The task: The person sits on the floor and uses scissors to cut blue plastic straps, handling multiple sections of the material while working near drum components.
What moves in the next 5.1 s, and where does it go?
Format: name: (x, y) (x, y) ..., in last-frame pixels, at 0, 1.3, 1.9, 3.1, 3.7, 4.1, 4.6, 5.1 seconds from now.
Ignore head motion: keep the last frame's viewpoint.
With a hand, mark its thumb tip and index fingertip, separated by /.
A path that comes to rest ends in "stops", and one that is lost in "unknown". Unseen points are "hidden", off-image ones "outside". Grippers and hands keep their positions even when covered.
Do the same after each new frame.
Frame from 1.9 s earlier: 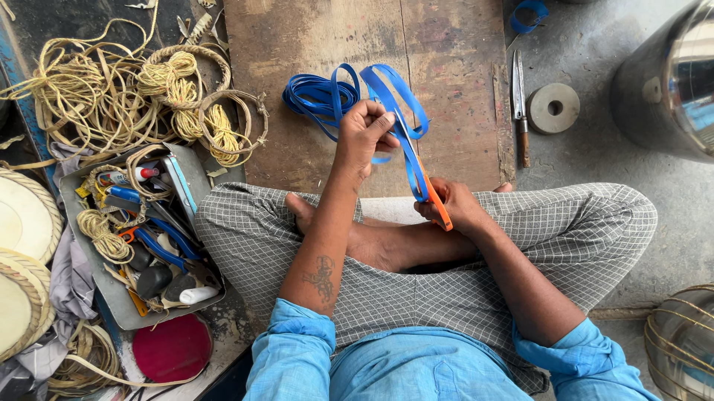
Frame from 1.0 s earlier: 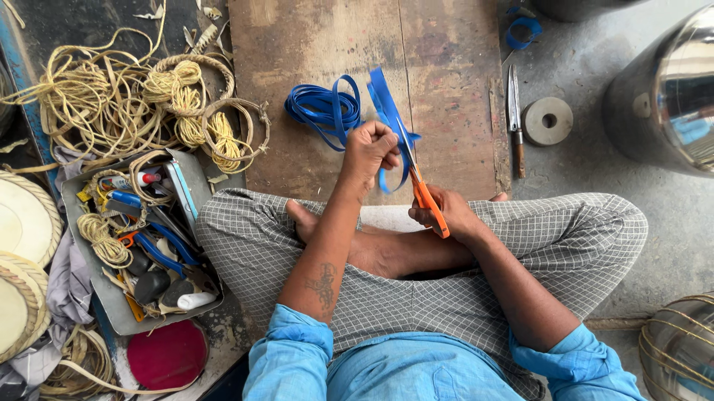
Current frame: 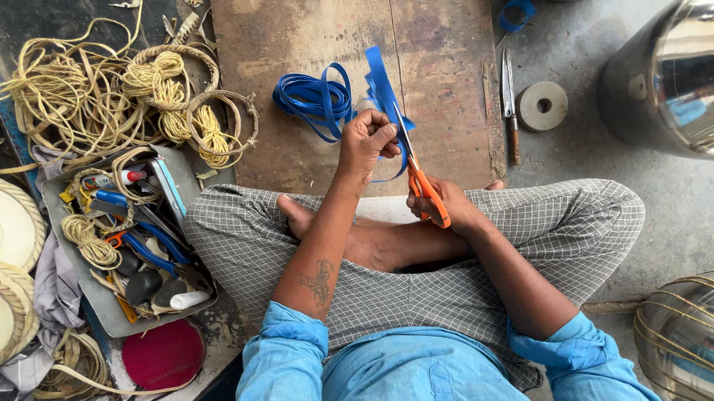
orange-handled scissors: (416, 173) (418, 174) (416, 176) (437, 156) (412, 167) (410, 169) (415, 170) (416, 171)
long loose blue plastic strap: (390, 115) (391, 126) (389, 130) (395, 126) (396, 122) (384, 123) (395, 142) (394, 141)
left hand: (394, 125)/(390, 128) (394, 122)/(387, 122) (382, 114)/(377, 114) (390, 165)/(382, 154) (378, 101)/(379, 94) (374, 105)/(376, 101) (392, 121)/(384, 121) (392, 124)/(385, 125)
right hand: (407, 201)/(415, 199) (406, 202)/(413, 200) (408, 205)/(414, 202) (422, 186)/(423, 184) (406, 200)/(413, 195) (406, 201)/(412, 196) (405, 199)/(416, 199) (406, 200)/(417, 200)

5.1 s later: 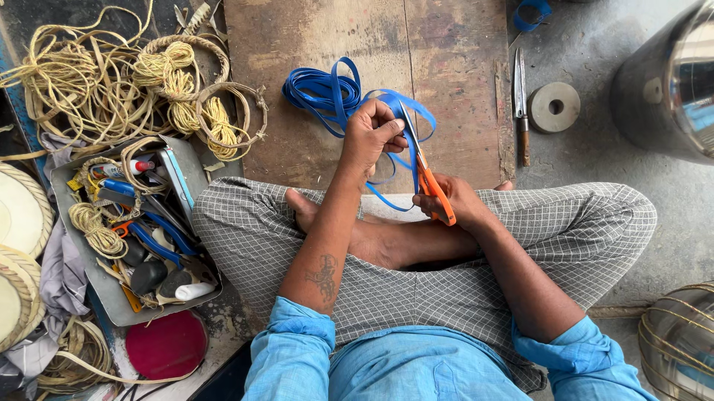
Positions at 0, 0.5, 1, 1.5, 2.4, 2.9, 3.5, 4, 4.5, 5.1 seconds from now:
long loose blue plastic strap: (404, 138) (407, 138) (405, 131) (398, 120) (404, 123) (400, 123) (403, 125) (403, 130) (412, 137) (411, 138)
left hand: (402, 121)/(395, 122) (403, 127)/(395, 127) (404, 120)/(397, 122) (394, 111)/(392, 114) (403, 119)/(401, 122) (393, 107)/(391, 109) (396, 114)/(394, 115) (398, 116)/(394, 118) stops

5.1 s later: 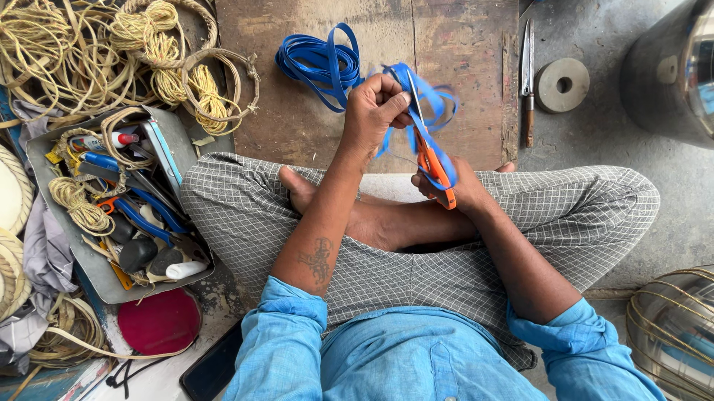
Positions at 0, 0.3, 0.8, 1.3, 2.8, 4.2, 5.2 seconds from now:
orange-handled scissors: (425, 146) (421, 146) (426, 147) (426, 149) (418, 156) (467, 151) (480, 144)
long loose blue plastic strap: (417, 115) (410, 108) (412, 108) (410, 109) (393, 112) (369, 88) (412, 94)
left hand: (408, 94)/(402, 98) (396, 81)/(392, 83) (403, 92)/(399, 94) (406, 94)/(402, 98) (363, 56)/(330, 26) (373, 71)/(370, 38) (407, 83)/(399, 87)
right hand: (414, 180)/(422, 173) (413, 181)/(424, 178) (415, 178)/(423, 177) (417, 177)/(423, 178) (415, 190)/(418, 184) (477, 184)/(487, 166) (452, 166)/(470, 150)

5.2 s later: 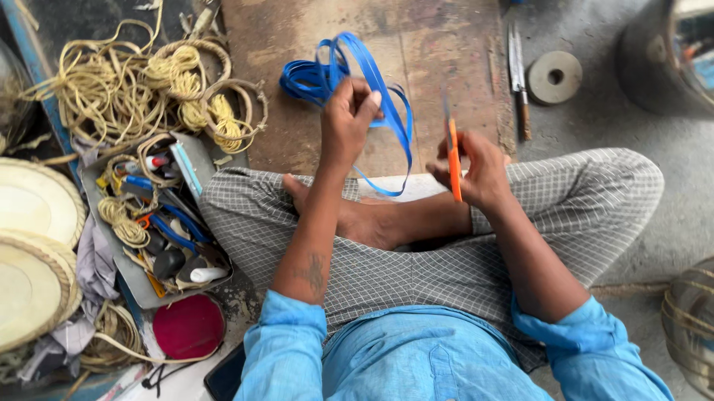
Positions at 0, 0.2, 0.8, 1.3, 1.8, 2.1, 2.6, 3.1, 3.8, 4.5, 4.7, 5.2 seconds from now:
orange-handled scissors: (453, 145) (423, 163) (414, 160) stops
long loose blue plastic strap: (385, 106) (375, 97) (381, 112) (392, 119) (390, 121) stops
left hand: (378, 96)/(372, 101) (362, 83)/(356, 84) (376, 99)/(369, 101) (387, 112)/(377, 109) (381, 104)/(376, 107) (382, 109)/(376, 111) (377, 102)/(371, 106) (391, 111)/(383, 116) (387, 108)/(381, 113) (386, 110)/(380, 114) (381, 104)/(376, 109) (381, 104)/(377, 107)
right hand: (429, 168)/(445, 151) (414, 192)/(427, 181) (405, 191)/(413, 181) (401, 185)/(412, 180) (399, 188)/(414, 182) (401, 188)/(416, 183) (409, 201)/(409, 184) (409, 184)/(406, 177) (415, 185)/(412, 181) (405, 188)/(413, 183) stops

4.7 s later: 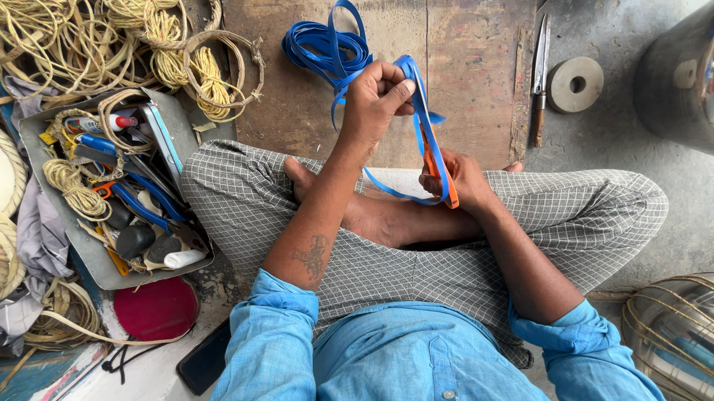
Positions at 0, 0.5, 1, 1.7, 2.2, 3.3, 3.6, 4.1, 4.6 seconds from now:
long loose blue plastic strap: (419, 111) (418, 110) (422, 110) (420, 108) (426, 114) (426, 119) (431, 124) (422, 121) (428, 118)

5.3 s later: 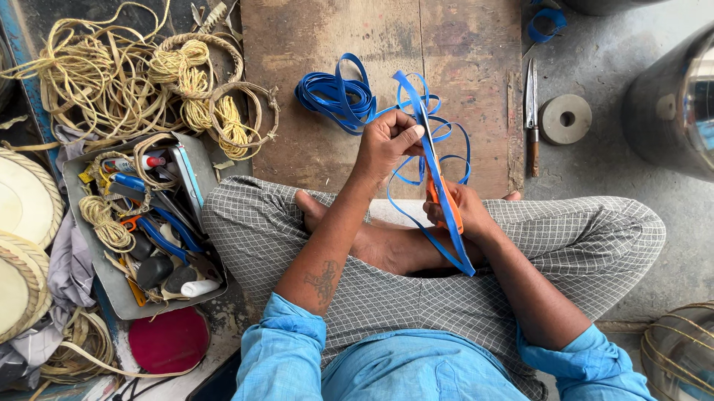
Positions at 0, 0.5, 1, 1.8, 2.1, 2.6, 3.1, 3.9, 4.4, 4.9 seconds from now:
orange-handled scissors: (435, 173) (435, 177) (426, 180) (428, 185) (432, 184) (429, 182) (431, 181) (432, 176) (432, 177) (427, 185)
long loose blue plastic strap: (428, 154) (429, 157) (416, 158) (414, 160) (420, 157) (423, 159) (423, 169) (424, 170) (414, 164) (414, 164)
left hand: (418, 126)/(416, 130) (421, 131)/(417, 133) (393, 104)/(388, 109) (397, 112)/(388, 111) (400, 114)/(396, 115) (409, 123)/(402, 123) (412, 136)/(405, 133) (414, 131)/(408, 137) (413, 131)/(414, 126) (409, 126)/(406, 127)

